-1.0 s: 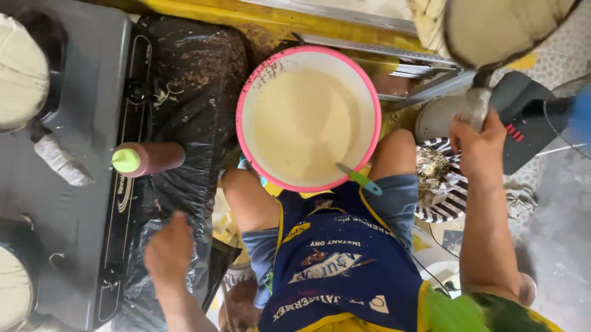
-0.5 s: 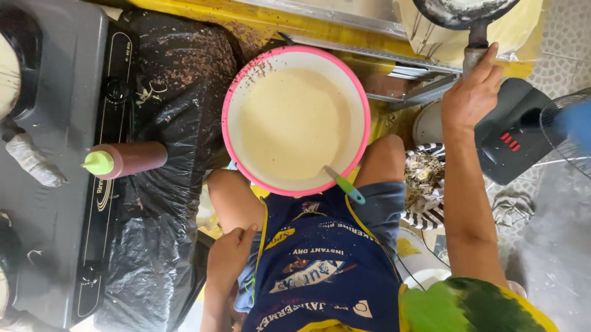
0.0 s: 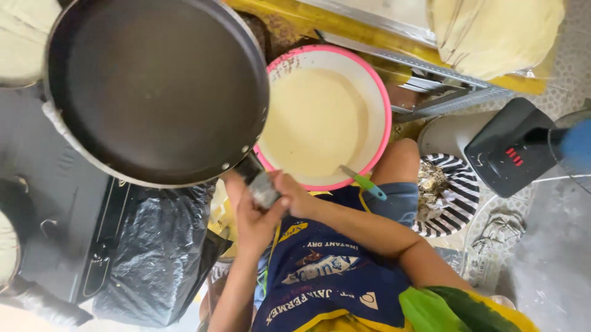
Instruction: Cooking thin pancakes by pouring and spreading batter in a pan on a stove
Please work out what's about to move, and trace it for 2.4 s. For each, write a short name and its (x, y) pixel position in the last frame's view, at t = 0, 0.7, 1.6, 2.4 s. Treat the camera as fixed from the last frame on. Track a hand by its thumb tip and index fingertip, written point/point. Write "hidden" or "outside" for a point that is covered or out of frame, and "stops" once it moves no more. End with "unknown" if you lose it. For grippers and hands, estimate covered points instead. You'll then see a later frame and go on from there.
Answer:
black frying pan with wrapped handle: (159, 88) (165, 200) (322, 163) (177, 199)
chocolate sauce squeeze bottle with green cap: (193, 123) (238, 111) (393, 199) (153, 120)
left hand: (290, 199)/(271, 182) (215, 271)/(223, 284) (301, 225)/(301, 234) (220, 278)/(217, 286)
right hand: (280, 170)/(276, 193) (239, 123)/(234, 102) (372, 208)/(381, 174) (204, 141)/(204, 113)

